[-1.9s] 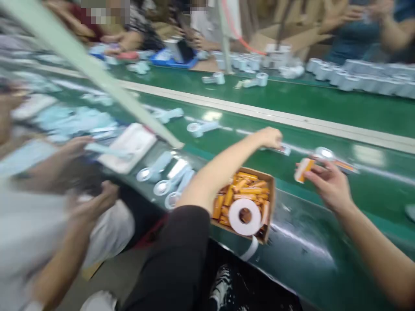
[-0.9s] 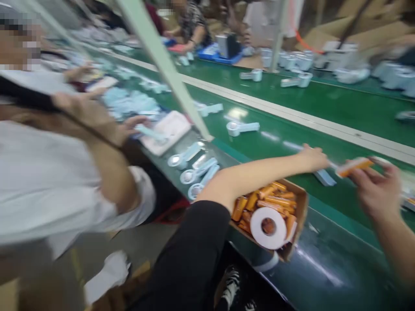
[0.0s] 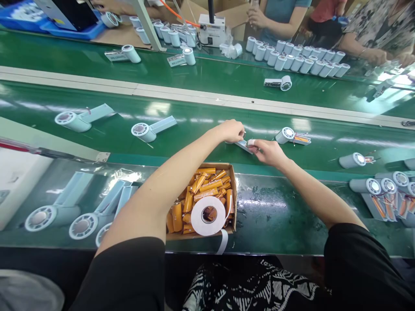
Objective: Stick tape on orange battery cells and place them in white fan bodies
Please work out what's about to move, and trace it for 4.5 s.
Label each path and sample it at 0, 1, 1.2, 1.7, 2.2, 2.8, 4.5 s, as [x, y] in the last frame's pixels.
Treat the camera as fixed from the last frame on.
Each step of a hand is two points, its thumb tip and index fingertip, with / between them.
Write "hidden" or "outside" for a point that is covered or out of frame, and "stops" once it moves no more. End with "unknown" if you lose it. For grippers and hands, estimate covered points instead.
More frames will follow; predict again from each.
white tape roll: [208, 215] [209, 208] [197, 225] [155, 247] [166, 223] [180, 217] [199, 190]
orange battery cell: [252, 147] [252, 146] [236, 181] stops
orange battery cell: hidden hidden hidden [192, 183] [202, 166] [178, 205] [215, 128]
white fan body: [243, 143] [244, 138] [235, 159] stops
white fan body: [152, 130] [152, 130] [152, 130] [152, 130] [152, 130] [152, 130] [206, 138]
left hand: [241, 140]/[240, 141] [203, 233]/[212, 218] [200, 244]/[203, 231] [159, 257]/[161, 257] [167, 241]/[164, 230] [166, 239]/[178, 224] [202, 137]/[203, 137]
right hand: [251, 148]/[247, 144] [251, 148]/[251, 145] [240, 224]/[232, 203] [197, 194]/[195, 191] [191, 173]/[195, 168] [173, 214]/[175, 196] [212, 134]/[215, 121]

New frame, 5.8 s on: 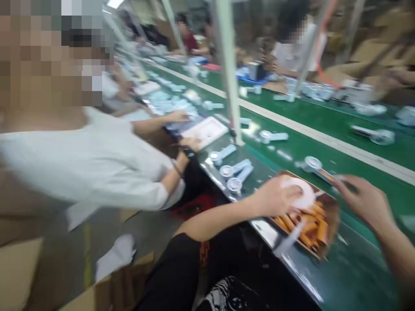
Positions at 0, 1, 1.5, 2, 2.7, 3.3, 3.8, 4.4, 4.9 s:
white tape roll: [298, 194] [255, 214] [262, 197] [262, 201] [288, 220] [288, 193] [290, 207] stops
orange battery cell: [328, 177] [345, 188] stops
orange battery cell: hidden hidden [296, 186] [289, 194] [328, 216] [398, 258] [353, 198] [320, 154] [307, 164]
white fan body: [319, 170] [366, 199] stops
white fan body: [272, 136] [272, 136] [272, 136] [272, 136] [272, 136] [272, 136] [300, 148] [298, 159] [302, 161]
left hand: [294, 209]/[294, 198] [249, 223]/[256, 218] [253, 207]/[265, 205] [255, 206]/[267, 204] [287, 227]/[296, 222] [293, 203]/[283, 198] [285, 156]/[284, 151] [298, 155]/[297, 156] [303, 155]/[302, 156]

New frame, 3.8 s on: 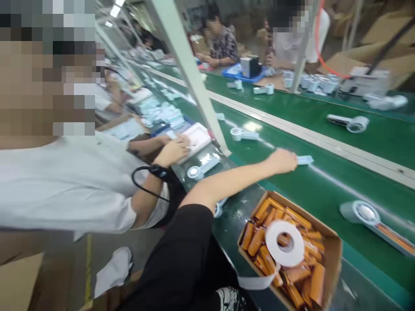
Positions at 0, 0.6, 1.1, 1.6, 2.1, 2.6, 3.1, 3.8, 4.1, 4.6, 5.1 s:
white tape roll: [284, 244] [284, 244] [284, 244] [284, 236] [237, 244] [244, 256] [258, 287] [284, 281] [272, 248] stops
orange battery cell: [374, 246] [322, 172] [308, 181] [306, 180] [370, 236] stops
orange battery cell: hidden hidden hidden hidden hidden [295, 253] outside outside outside outside [328, 188]
white fan body: [298, 160] [296, 174] [301, 176] [299, 172] [355, 223] stops
white fan body: [244, 134] [244, 134] [244, 134] [244, 134] [244, 134] [244, 134] [244, 134] [244, 134] [244, 134] [273, 152] [282, 168]
left hand: [281, 168]/[281, 161] [297, 166]/[296, 167] [303, 166]/[303, 167] [270, 245]/[284, 240] [232, 254]/[243, 264] [231, 258]/[246, 268] [244, 280]/[260, 290] [279, 291]/[289, 286] [233, 218]/[232, 205] [272, 157]/[272, 151] [273, 166]/[277, 169]

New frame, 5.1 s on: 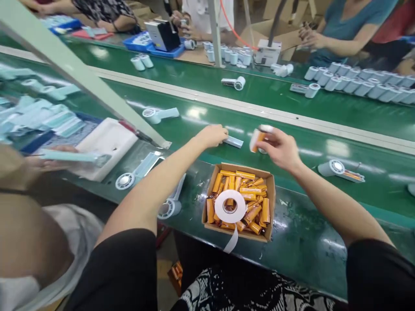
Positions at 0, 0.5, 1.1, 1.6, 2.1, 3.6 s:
white tape roll: [230, 206] [230, 206] [230, 206] [230, 206] [231, 211] [211, 233]
orange battery cell: [257, 140] [242, 136] [250, 139] [251, 144] [252, 151] [264, 157]
white fan body: [230, 140] [235, 141] [238, 141] [240, 137] [240, 149] [255, 153]
left hand: [222, 140]/[226, 142] [229, 142]/[231, 138] [237, 141]/[239, 137] [246, 152]/[246, 143] [227, 213]/[231, 201] [203, 235]/[216, 231]
right hand: [257, 144]/[258, 130] [240, 140]/[238, 136] [248, 143]/[245, 140] [241, 142]/[242, 144] [249, 149]/[250, 148] [236, 190]/[234, 183]

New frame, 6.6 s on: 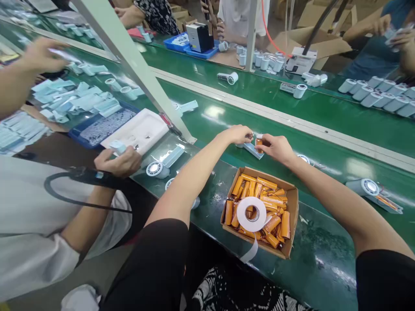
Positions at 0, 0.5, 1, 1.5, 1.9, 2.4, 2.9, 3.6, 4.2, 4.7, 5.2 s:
white tape roll: [251, 213] [251, 213] [249, 212] [228, 217] [236, 221] [238, 220] [238, 224] [267, 236] [255, 196] stops
orange battery cell: [259, 143] [259, 151] [259, 162] [287, 194] stops
orange battery cell: hidden hidden hidden hidden [268, 190] [281, 219] [271, 253] [298, 260] hidden hidden hidden
white fan body: [250, 147] [250, 150] [250, 154] [276, 181] stops
white fan body: [186, 107] [186, 107] [186, 107] [186, 107] [186, 107] [186, 107] [186, 107] [186, 107] [186, 107] [214, 120] [245, 142]

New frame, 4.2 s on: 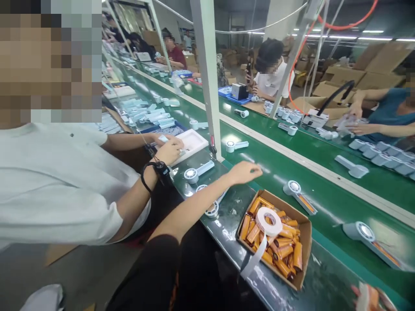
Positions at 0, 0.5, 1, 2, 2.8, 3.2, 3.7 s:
white tape roll: [268, 221] [268, 221] [268, 221] [268, 224] [251, 231] [251, 234] [259, 250]
orange battery cell: hidden hidden hidden [279, 181] [304, 203] stops
orange battery cell: hidden hidden hidden hidden hidden [272, 222] [294, 245]
white fan body: [236, 145] [242, 149] [266, 170] [272, 177] [295, 197] stops
left hand: [259, 176]/[259, 175] [237, 153]/[238, 151] [258, 173]/[258, 169] [274, 220]/[278, 212] [251, 257]/[263, 239] [242, 250]/[264, 245] [247, 259]/[271, 263]

